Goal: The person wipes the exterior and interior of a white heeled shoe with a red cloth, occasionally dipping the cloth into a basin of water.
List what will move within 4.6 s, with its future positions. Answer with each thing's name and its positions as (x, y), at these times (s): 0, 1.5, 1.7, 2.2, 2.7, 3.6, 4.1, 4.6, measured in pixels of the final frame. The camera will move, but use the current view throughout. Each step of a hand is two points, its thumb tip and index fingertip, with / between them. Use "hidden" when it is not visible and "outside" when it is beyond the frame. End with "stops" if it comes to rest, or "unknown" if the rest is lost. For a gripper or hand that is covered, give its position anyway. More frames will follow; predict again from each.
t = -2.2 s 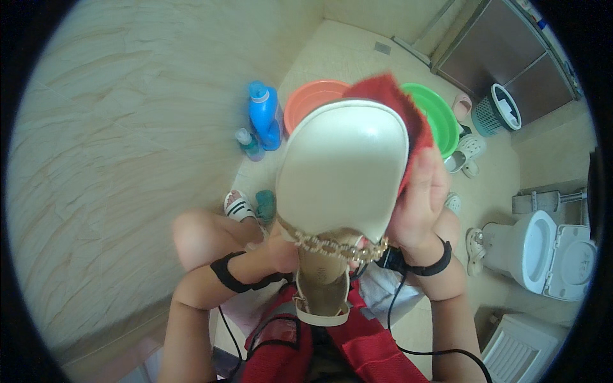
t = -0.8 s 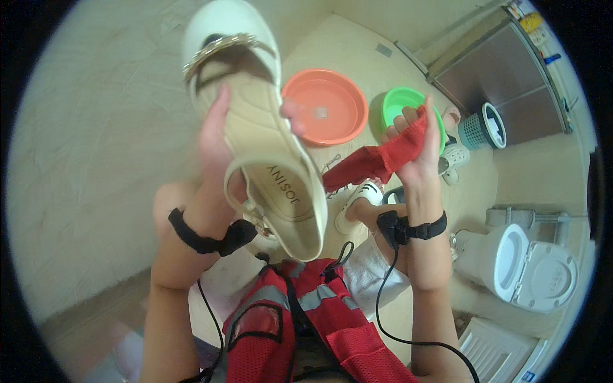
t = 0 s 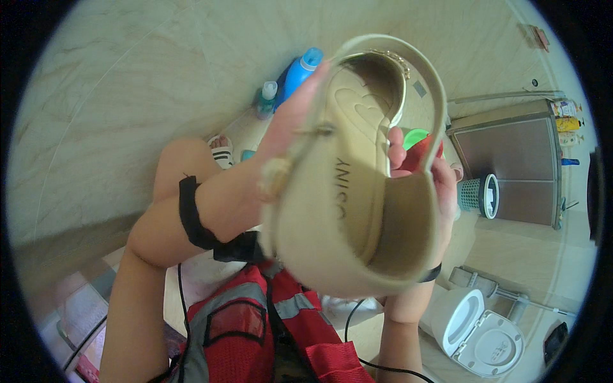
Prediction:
white heeled shoe with gold chain: (354, 172) (381, 209) (381, 201) (388, 200) (378, 202) (354, 211) (354, 211) (320, 195)
red cloth: (419, 155) (429, 151) (416, 149) (409, 170) (408, 166) (389, 170) (416, 181) (441, 188)
left hand: (318, 68)/(394, 100) (378, 103)/(428, 166) (381, 103)/(415, 135) (408, 128)/(426, 149) (394, 113)/(425, 148) (380, 109)/(410, 151) (371, 95)/(408, 159) (361, 102)/(411, 158)
right hand: (426, 156)/(416, 141) (418, 200)/(435, 180) (395, 193)/(404, 168) (396, 194)/(410, 162) (393, 200)/(406, 179) (373, 225)/(388, 199) (449, 188)/(443, 162) (476, 197)/(479, 163)

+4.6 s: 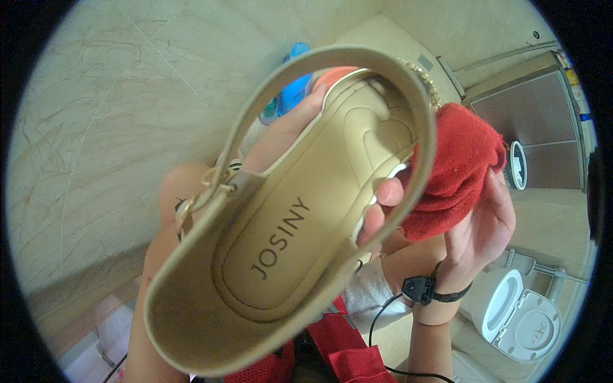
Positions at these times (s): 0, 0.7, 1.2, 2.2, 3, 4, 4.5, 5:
white heeled shoe with gold chain: (302, 206) (319, 212) (357, 218) (352, 239) (367, 236) (350, 220) (361, 226) (353, 232)
red cloth: (455, 172) (446, 167) (397, 106) (379, 146) (431, 149) (424, 225) hidden hidden
left hand: (331, 86)/(408, 142) (325, 99)/(403, 138) (326, 89)/(407, 135) (343, 101)/(396, 146) (347, 112)/(409, 161) (335, 113)/(411, 176) (355, 120)/(406, 183) (352, 113)/(401, 181)
right hand: (500, 177)/(497, 133) (492, 165)/(484, 128) (412, 162)/(404, 128) (395, 158)/(382, 144) (472, 161)/(472, 155) (474, 202)/(449, 157) (412, 213)/(378, 132) (395, 192)/(375, 147)

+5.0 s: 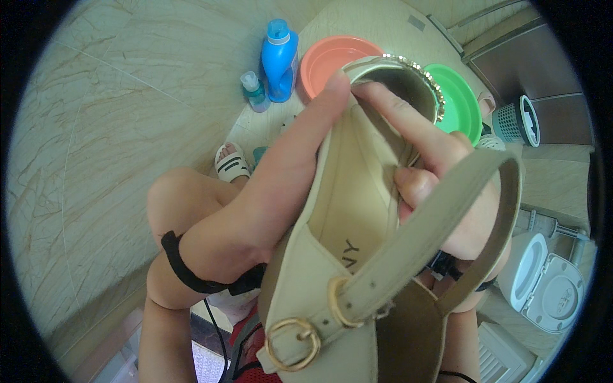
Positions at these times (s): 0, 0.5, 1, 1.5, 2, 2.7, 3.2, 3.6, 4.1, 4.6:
white heeled shoe with gold chain: (359, 230) (361, 225) (349, 226) (318, 220) (327, 210) (368, 208) (397, 229) (392, 221) (394, 217) (378, 193)
red cloth: hidden hidden (462, 227) (421, 210) (429, 204) (419, 144) (479, 187) (467, 182) (444, 158) (453, 156)
left hand: (335, 72)/(416, 155) (338, 76)/(424, 162) (324, 70)/(424, 161) (279, 65)/(379, 119) (299, 52)/(410, 111) (329, 48)/(438, 115) (323, 47)/(451, 135) (309, 49)/(436, 115) (304, 41)/(431, 95) (274, 40)/(399, 87)
right hand: (409, 171)/(376, 115) (434, 181)/(383, 117) (443, 148)/(443, 148) (461, 102)/(441, 129) (470, 114)/(436, 116) (497, 99)/(480, 108) (484, 85)/(461, 84) (507, 89)/(475, 87) (502, 88)/(493, 104) (490, 81)/(481, 94)

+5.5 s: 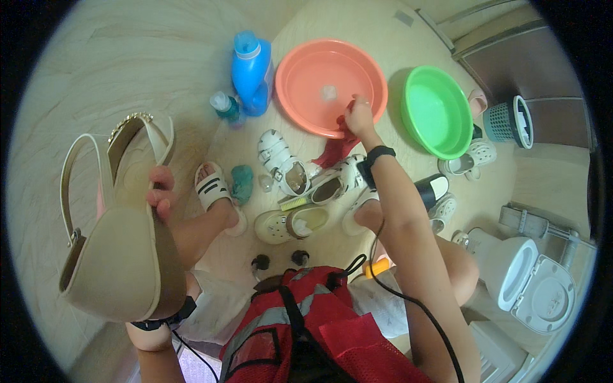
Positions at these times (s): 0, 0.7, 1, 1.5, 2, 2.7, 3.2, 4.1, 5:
white heeled shoe with gold chain: (129, 225) (141, 205) (150, 205) (150, 203) (154, 197) (146, 214) (157, 211) (174, 206) (176, 203)
red cloth: (337, 146) (335, 153) (334, 154) (334, 139) (334, 127) (333, 152) (337, 147) (337, 131) (333, 136)
left hand: (108, 187)/(147, 175) (118, 154)/(165, 167) (118, 156)/(169, 167) (124, 159)/(169, 166) (127, 153)/(173, 167) (124, 164)/(178, 159) (134, 156)/(180, 176) (146, 154)/(200, 172) (149, 150)/(204, 167)
right hand: (347, 108)/(351, 100) (327, 117)/(337, 111) (328, 124)/(330, 122) (330, 121)/(334, 103) (338, 97)/(329, 98) (327, 124)/(330, 125) (342, 123)/(349, 115) (355, 96)/(353, 94) (353, 95)/(350, 97)

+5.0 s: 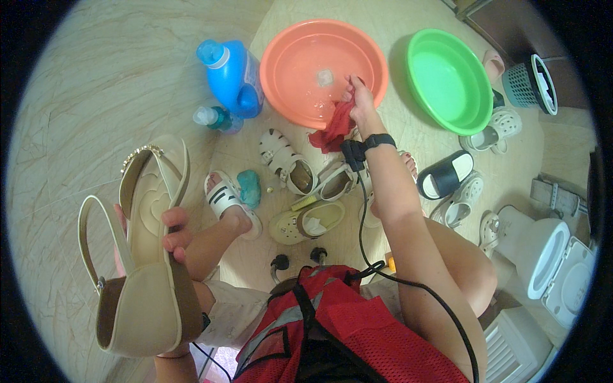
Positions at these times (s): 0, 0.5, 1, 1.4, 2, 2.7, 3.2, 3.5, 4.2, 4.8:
white heeled shoe with gold chain: (148, 249) (149, 251) (147, 251) (141, 256) (146, 241) (146, 248) (155, 256) (192, 266) (239, 319) (213, 310)
red cloth: (336, 124) (335, 130) (332, 120) (325, 115) (329, 126) (330, 125) (326, 133) (328, 128) (378, 145) (383, 175)
left hand: (120, 204)/(162, 214) (119, 205)/(162, 212) (119, 204)/(161, 215) (117, 206)/(153, 219) (121, 203)/(156, 212) (120, 206)/(162, 215) (130, 215)/(166, 222) (138, 220)/(200, 213) (130, 251)/(208, 319) (104, 257)/(197, 284)
right hand: (351, 76)/(348, 78) (356, 81)/(358, 87) (335, 90)/(336, 87) (338, 81)/(323, 88) (346, 81)/(337, 92) (335, 83)/(334, 85) (334, 89)/(330, 97) (322, 95)/(323, 91) (374, 111)/(405, 117) (374, 302)/(309, 307)

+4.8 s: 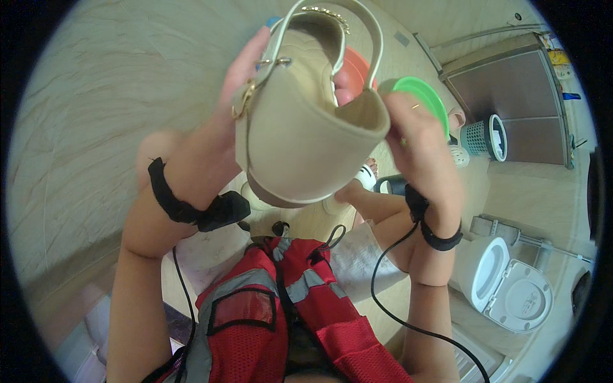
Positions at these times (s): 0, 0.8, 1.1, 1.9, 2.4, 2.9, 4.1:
white heeled shoe with gold chain: (306, 105) (331, 106) (337, 102) (339, 118) (358, 70) (348, 62) (326, 130)
red cloth: (387, 101) (405, 101) (403, 100) (411, 67) (397, 100) (405, 115) (406, 147)
left hand: (270, 29)/(338, 66) (271, 33)/(339, 49) (261, 18)/(352, 43) (296, 26)/(367, 62) (344, 84)/(362, 65) (344, 71)/(347, 32) (321, 98)/(351, 82)
right hand: (397, 129)/(379, 102) (411, 106)/(412, 90) (408, 104)/(417, 110) (465, 87)/(432, 58) (364, 148)/(353, 107) (358, 153)/(344, 122) (407, 106)/(390, 95)

